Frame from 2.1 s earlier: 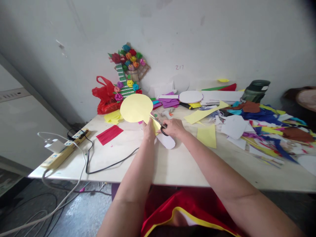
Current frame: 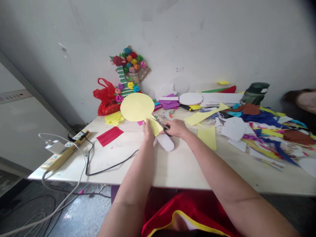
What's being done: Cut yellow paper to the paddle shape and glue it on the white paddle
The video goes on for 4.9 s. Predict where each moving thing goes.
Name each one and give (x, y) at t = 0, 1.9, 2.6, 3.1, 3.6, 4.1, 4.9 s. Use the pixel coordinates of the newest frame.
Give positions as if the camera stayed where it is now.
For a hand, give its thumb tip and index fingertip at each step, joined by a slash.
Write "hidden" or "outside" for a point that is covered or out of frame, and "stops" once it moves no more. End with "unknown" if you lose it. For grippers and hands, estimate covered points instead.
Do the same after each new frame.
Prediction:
white paddle faced with yellow paper: (145, 117) (147, 117) (145, 117) (145, 117) (142, 117) (139, 118) (142, 117)
black-handled scissors: (164, 127) (164, 127) (165, 128) (165, 128) (166, 128) (174, 130) (171, 129)
left hand: (147, 119)/(147, 118) (151, 121)/(150, 118) (148, 120)/(148, 119) (147, 121)/(147, 119) (145, 119)/(144, 117) (139, 119)/(140, 117) (143, 119)/(145, 117)
right hand: (162, 131)/(166, 127) (161, 132)/(165, 128) (163, 132)/(167, 130) (164, 133)/(167, 130) (164, 133)/(168, 130) (169, 132)/(175, 134) (165, 132)/(168, 135)

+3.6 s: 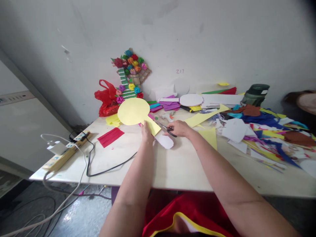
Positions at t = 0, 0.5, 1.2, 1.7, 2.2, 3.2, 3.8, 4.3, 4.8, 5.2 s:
black-handled scissors: (167, 129) (175, 131) (172, 131) (172, 130) (167, 129) (164, 127) stops
left hand: (145, 120)/(144, 119) (140, 121)/(141, 118) (144, 120)/(146, 118) (146, 120)/(149, 118) stops
right hand: (165, 134)/(168, 131) (170, 133)/(175, 135) (166, 133)/(168, 137) (166, 131)/(167, 135) (161, 133)/(165, 131) (159, 132)/(164, 128) stops

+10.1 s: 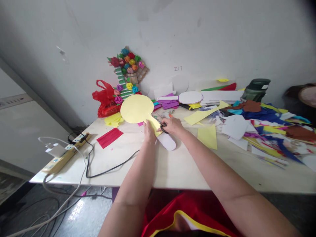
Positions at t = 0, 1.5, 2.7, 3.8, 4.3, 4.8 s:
white paddle faced with yellow paper: (145, 117) (145, 118) (145, 118) (154, 117) (149, 118) (148, 117)
black-handled scissors: (162, 125) (162, 125) (161, 126) (177, 121) (180, 123) (180, 124)
left hand: (147, 120)/(146, 118) (147, 120)/(147, 118) (146, 120)/(147, 118) (153, 119)/(157, 119) (145, 119)/(155, 116) (142, 119)/(156, 117)
right hand: (158, 128)/(162, 125) (158, 128)/(162, 125) (158, 128)/(162, 125) (172, 123)/(177, 123) (177, 126)/(182, 123) (178, 126)/(182, 124)

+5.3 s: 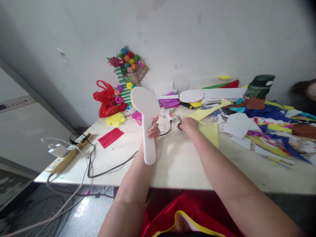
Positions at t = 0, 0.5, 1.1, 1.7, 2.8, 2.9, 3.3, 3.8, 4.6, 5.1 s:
white paddle faced with yellow paper: (147, 117) (147, 117) (158, 116) (161, 118) (162, 118) (162, 119) (161, 119) (160, 117) (158, 121) (155, 119)
black-handled scissors: (180, 123) (179, 123) (179, 124) hidden (187, 125) stops
left hand: (147, 119)/(156, 116) (144, 119)/(156, 116) (160, 119)/(162, 119) (164, 122)/(165, 121) (166, 123)/(166, 121) (166, 123)/(166, 121) (166, 123)/(166, 121) (165, 121)/(164, 121) (158, 118)/(166, 121) (159, 121)/(163, 124)
right hand: (178, 126)/(183, 123) (177, 126)/(182, 124) (179, 122)/(179, 122) (168, 119)/(166, 122) (170, 118)/(169, 121) (170, 119)/(169, 121) (171, 119)/(170, 121) (176, 119)/(175, 119) (165, 116)/(163, 120) (164, 116)/(162, 124)

